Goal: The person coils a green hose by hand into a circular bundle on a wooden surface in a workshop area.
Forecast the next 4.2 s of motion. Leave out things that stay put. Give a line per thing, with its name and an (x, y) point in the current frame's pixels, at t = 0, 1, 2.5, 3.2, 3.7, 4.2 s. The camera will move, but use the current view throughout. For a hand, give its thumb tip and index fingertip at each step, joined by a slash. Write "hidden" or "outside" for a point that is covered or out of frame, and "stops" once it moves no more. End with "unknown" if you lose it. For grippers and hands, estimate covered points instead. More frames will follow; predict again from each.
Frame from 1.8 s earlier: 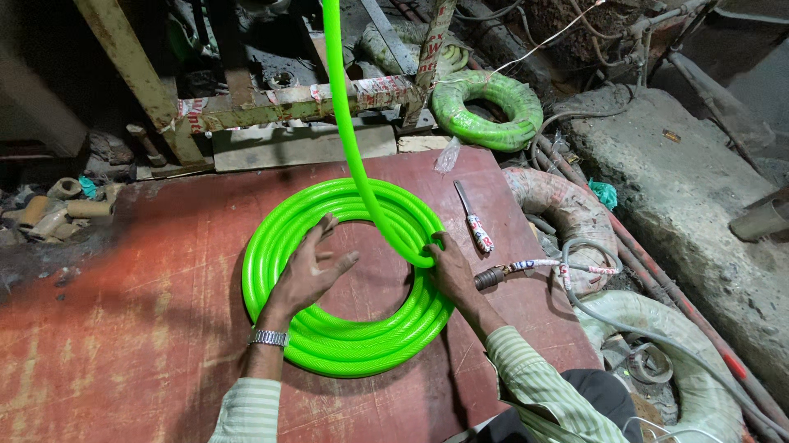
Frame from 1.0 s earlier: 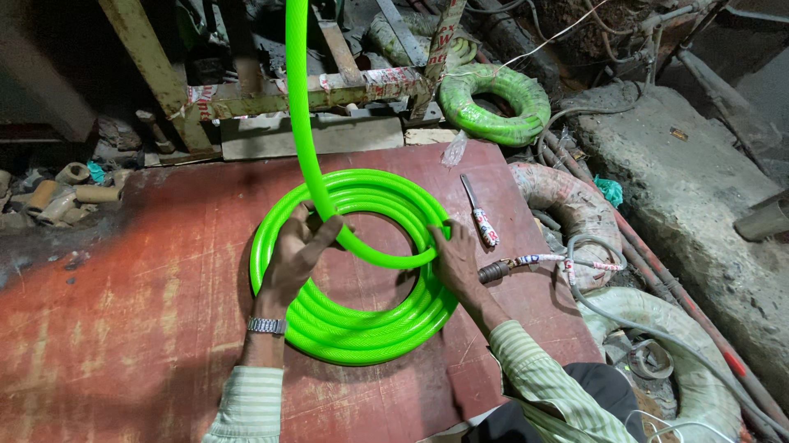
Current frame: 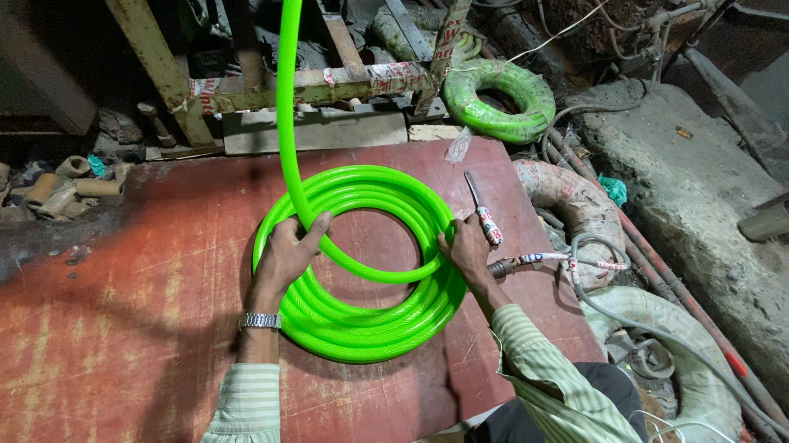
left hand: (335, 214)/(326, 235) (279, 203)/(266, 201) (279, 222)/(259, 200) (286, 239)/(269, 217) (282, 248)/(269, 223) (293, 250)/(300, 221)
right hand: (441, 235)/(452, 225) (435, 243)/(445, 227) (404, 324)/(406, 319) (403, 328)/(402, 319) (366, 331)/(362, 321) (360, 325)/(358, 316)

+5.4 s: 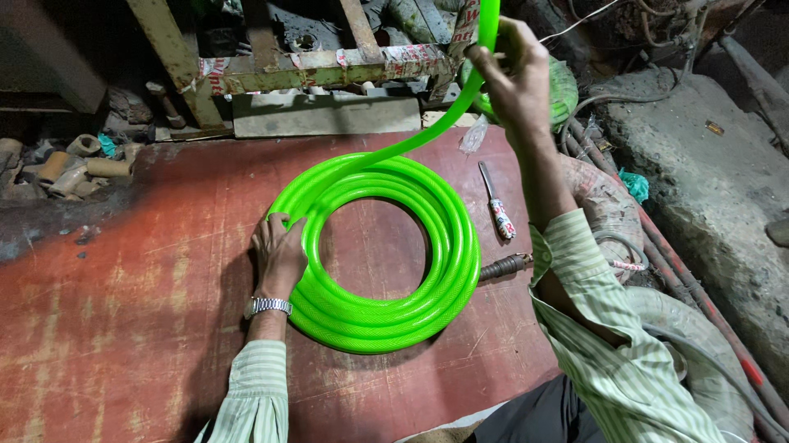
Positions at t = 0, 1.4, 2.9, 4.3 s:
left hand: (293, 242)/(305, 221) (300, 249)/(300, 226) (300, 248)/(307, 221) (299, 221)/(314, 201)
right hand: (471, 47)/(481, 27) (443, 141)/(460, 131) (431, 207)/(447, 198) (440, 233)/(451, 220)

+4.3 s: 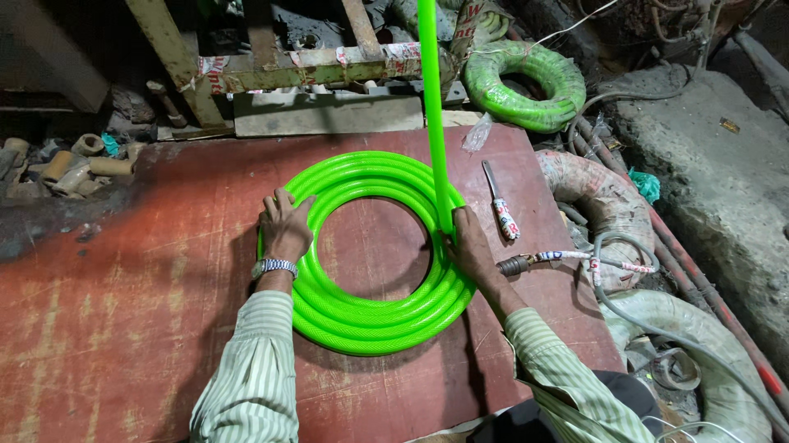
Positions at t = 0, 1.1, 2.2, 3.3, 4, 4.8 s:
left hand: (297, 221)/(313, 201) (355, 118)/(348, 110) (300, 206)/(307, 195) (308, 228)/(304, 210) (315, 239)/(302, 221) (300, 227)/(275, 195)
right hand: (441, 234)/(452, 220) (450, 248)/(449, 229) (447, 239)/(453, 218) (440, 232)/(452, 221) (387, 305)/(390, 289) (399, 317)/(394, 304)

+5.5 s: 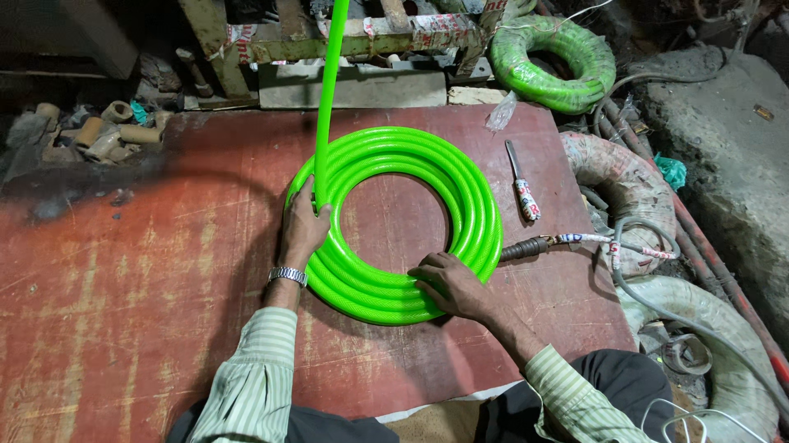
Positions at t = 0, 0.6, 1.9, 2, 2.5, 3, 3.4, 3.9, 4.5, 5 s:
left hand: (326, 205)/(310, 175) (328, 209)/(314, 177) (333, 217)/(331, 185) (330, 215)/(333, 178) (332, 215)/(337, 200) (330, 220)/(330, 202) (332, 222)/(332, 201) (331, 225)/(330, 201) (334, 220)/(337, 198) (345, 243)/(331, 206)
right hand: (414, 284)/(412, 278) (414, 286)/(413, 281) (556, 7)/outside (544, 21)/outside (505, 78)/(516, 71) (491, 115)/(503, 105) (473, 138)/(486, 131) (471, 155)/(484, 154) (458, 177)/(478, 174) (457, 193)/(478, 189)

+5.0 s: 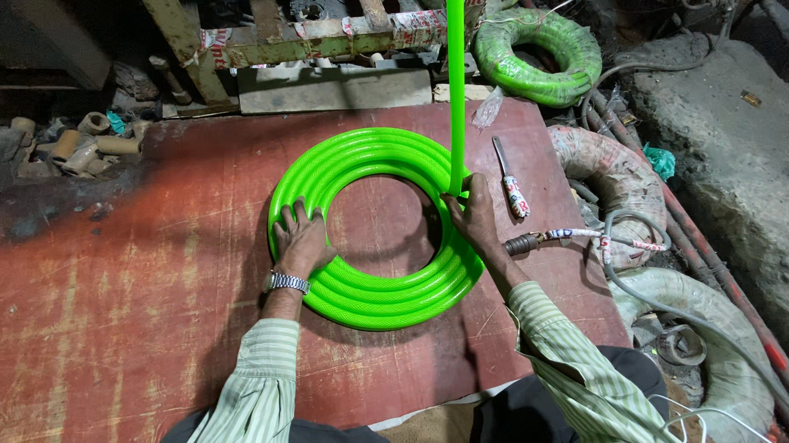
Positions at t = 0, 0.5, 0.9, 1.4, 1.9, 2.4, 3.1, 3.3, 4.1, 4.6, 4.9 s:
left hand: (331, 249)/(316, 212) (329, 249)/(314, 210) (350, 237)/(335, 199) (362, 183)/(329, 141) (342, 189)/(334, 165) (372, 216)/(369, 200) (346, 189)/(338, 180) (335, 182)/(327, 182) (340, 204)/(331, 196) (309, 194)/(287, 165) (314, 201)/(299, 174)
right hand: (444, 193)/(464, 188) (442, 206)/(461, 195) (443, 215)/(449, 196) (429, 218)/(421, 211) (448, 192)/(455, 176) (438, 197)/(445, 180) (435, 206)/(444, 190) (439, 201)/(446, 183) (388, 274)/(387, 253) (395, 275)/(390, 258) (399, 275)/(398, 266)

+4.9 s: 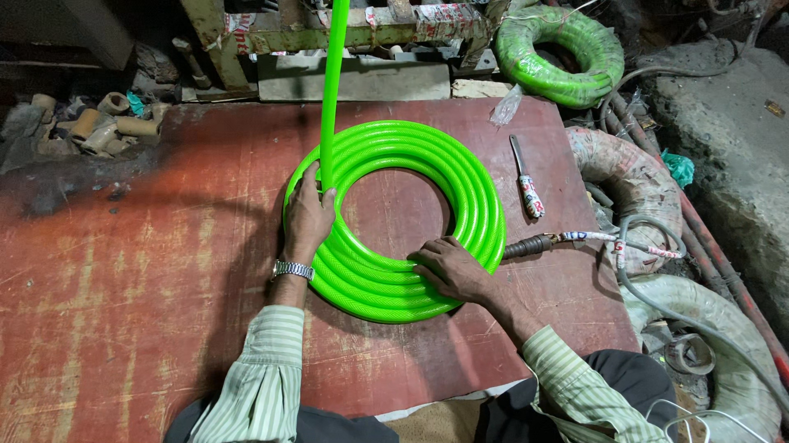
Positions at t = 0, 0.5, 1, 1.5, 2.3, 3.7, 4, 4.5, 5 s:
left hand: (331, 191)/(317, 163) (339, 206)/(321, 170) (341, 210)/(345, 177) (343, 213)/(358, 178) (337, 219)/(351, 194) (340, 216)/(345, 198) (339, 218)/(346, 199) stops
right hand: (413, 270)/(412, 261) (408, 275)/(409, 262) (403, 251)/(408, 255) (451, 76)/(452, 81) (497, 83)/(504, 77) (469, 163)/(485, 158) (464, 172)/(480, 167) (458, 188)/(471, 182) (459, 199)/(474, 192)

